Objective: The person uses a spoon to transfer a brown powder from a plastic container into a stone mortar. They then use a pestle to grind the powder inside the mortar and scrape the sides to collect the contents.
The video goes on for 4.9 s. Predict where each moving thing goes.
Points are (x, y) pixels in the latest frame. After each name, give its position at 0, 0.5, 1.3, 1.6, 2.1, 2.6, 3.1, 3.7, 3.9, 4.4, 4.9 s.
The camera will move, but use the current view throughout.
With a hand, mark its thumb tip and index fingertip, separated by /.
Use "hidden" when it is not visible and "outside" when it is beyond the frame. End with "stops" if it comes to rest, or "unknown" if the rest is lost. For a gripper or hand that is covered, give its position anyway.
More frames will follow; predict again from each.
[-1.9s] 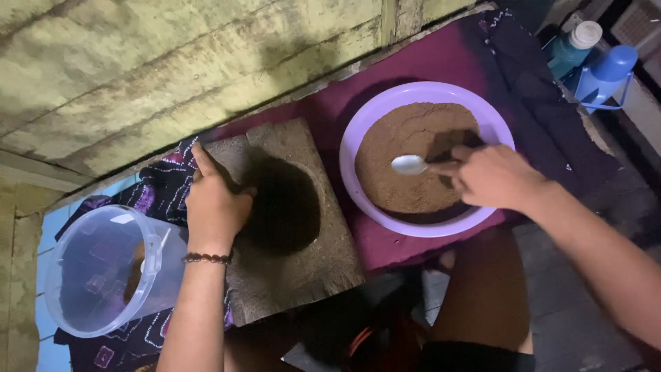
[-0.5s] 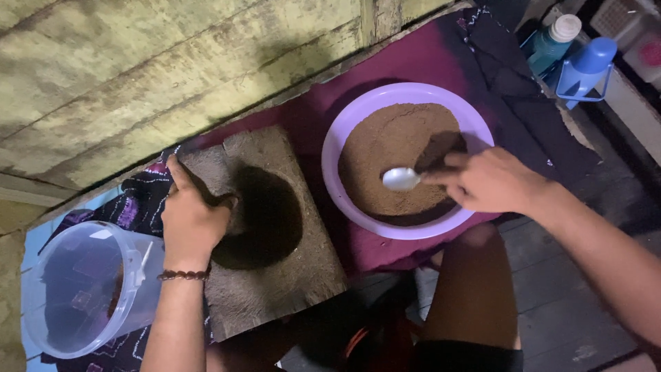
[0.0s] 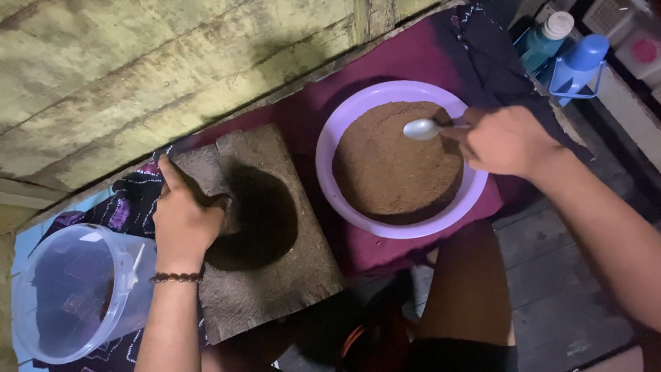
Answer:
metal spoon: (435, 129) (404, 186) (412, 135) (413, 133) (410, 123) (253, 203) (258, 208) (256, 213) (246, 212) (243, 213) (254, 210)
left hand: (224, 203)/(155, 156) (219, 203)/(154, 154) (224, 202)/(157, 158) (223, 205)/(156, 161) (215, 207)/(162, 160) (230, 197)/(166, 162) stops
right hand: (463, 147)/(471, 140) (433, 190)/(408, 187) (466, 168)/(429, 132) (473, 158)/(435, 135) (441, 132)/(438, 133) (267, 205)/(266, 207) (272, 204)/(275, 202) (270, 207)/(267, 205) (259, 207)/(265, 210) (266, 215)/(264, 223) (272, 209)/(281, 222)

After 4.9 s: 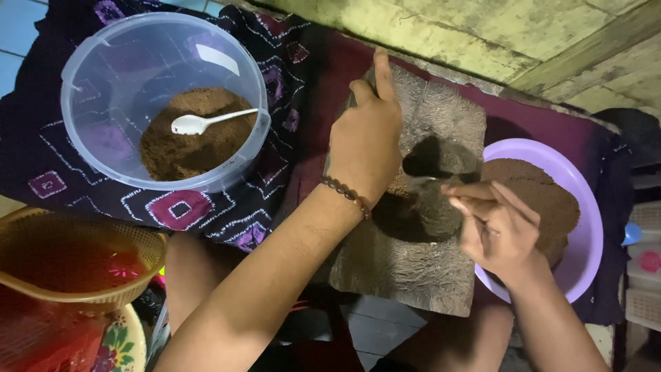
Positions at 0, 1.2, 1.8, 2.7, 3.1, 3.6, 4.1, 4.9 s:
metal spoon: (438, 181) (449, 180) (409, 181) (438, 183) (433, 176) (437, 181) (457, 166) (452, 177)
left hand: (377, 141)/(377, 55) (378, 141)/(380, 51) (384, 139)/(383, 50) stops
right hand: (463, 196)/(470, 218) (445, 171)/(459, 194) (422, 182)/(421, 194) (443, 181)/(443, 187) (440, 190)/(443, 190) (444, 189)/(454, 201) (443, 163)/(440, 156) (445, 175)/(441, 165)

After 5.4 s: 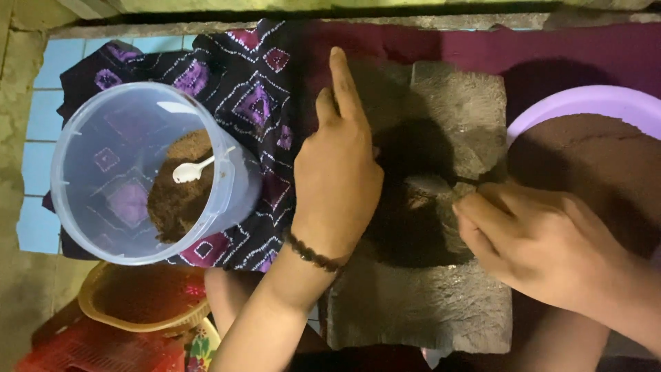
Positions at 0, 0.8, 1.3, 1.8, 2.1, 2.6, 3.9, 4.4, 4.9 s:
metal spoon: (442, 190) (414, 208) (409, 216) (405, 242) (410, 248) (417, 252) (470, 351) outside (552, 342)
left hand: (350, 158)/(332, 57) (363, 155)/(332, 57) (399, 171)/(332, 58) (365, 154)/(334, 56) (375, 157)/(332, 57) (361, 153)/(332, 57) (358, 158)/(309, 66) (360, 155)/(322, 65) (364, 155)/(326, 60)
right hand: (473, 214)/(484, 233) (489, 216)/(466, 194) (480, 258)/(465, 226) (459, 231)/(474, 246) (471, 232)/(457, 238) (476, 222)/(467, 228) (465, 246)/(471, 247) (502, 262)/(516, 261) (535, 242)/(550, 244)

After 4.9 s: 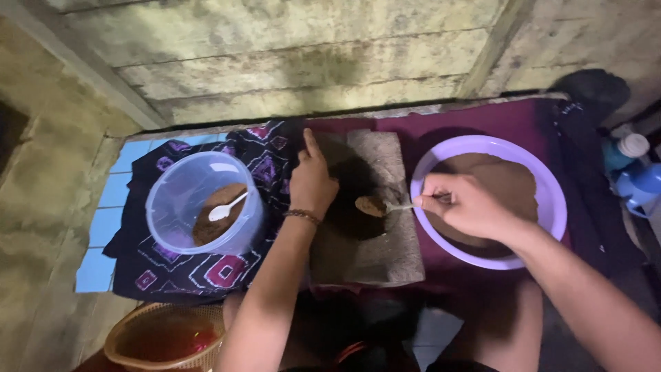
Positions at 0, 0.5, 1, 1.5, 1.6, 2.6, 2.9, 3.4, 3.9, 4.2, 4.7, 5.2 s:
metal spoon: (393, 208) (489, 195) (499, 196) (494, 230) (492, 234) (389, 246) (333, 253) stops
left hand: (332, 182)/(306, 133) (334, 181)/(305, 129) (337, 183)/(306, 132) (331, 181)/(301, 132) (330, 182)/(299, 133) (327, 182)/(293, 135) stops
right hand: (417, 203)/(426, 204) (506, 201)/(513, 207) (513, 224)/(513, 227) (513, 248)/(517, 244) (511, 251)/(516, 247) (397, 296)/(367, 251) (350, 287)/(322, 256) (337, 277)/(310, 239) (333, 265)/(333, 224) (329, 274)/(319, 242) (366, 239)/(362, 225) (363, 260)/(333, 257)

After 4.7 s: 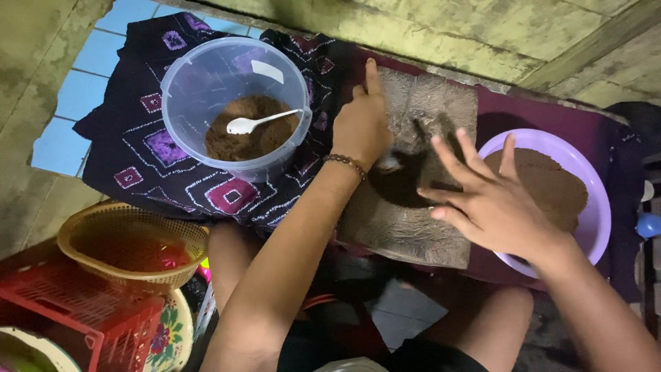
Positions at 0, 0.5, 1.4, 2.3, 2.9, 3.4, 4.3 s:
left hand: (381, 130)/(369, 61) (381, 127)/(369, 61) (382, 126)/(370, 62) (383, 127)/(370, 60) (379, 127)/(364, 61) (374, 121)/(367, 102) (388, 119)/(369, 81)
right hand: (433, 213)/(423, 195) (428, 236)/(396, 224) (386, 243)/(377, 196) (430, 138)/(454, 83) (454, 146)/(426, 133) (417, 138)/(411, 83) (432, 136)/(394, 109)

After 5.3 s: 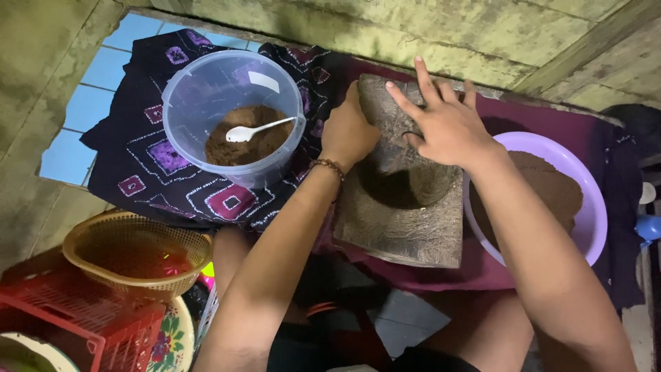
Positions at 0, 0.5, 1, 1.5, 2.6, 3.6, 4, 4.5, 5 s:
left hand: (372, 126)/(357, 80) (375, 131)/(358, 67) (379, 129)/(387, 74) (393, 118)/(370, 64) (386, 97)/(360, 69) (375, 120)/(357, 69) (374, 120)/(356, 70) (385, 114)/(361, 72) (381, 113)/(362, 74)
right hand: (405, 139)/(387, 84) (408, 129)/(397, 125) (406, 120)/(415, 129) (418, 114)/(420, 126) (421, 129)/(434, 86) (430, 147)/(420, 128) (424, 150)/(411, 134) (447, 166)/(444, 124) (466, 202)/(461, 183)

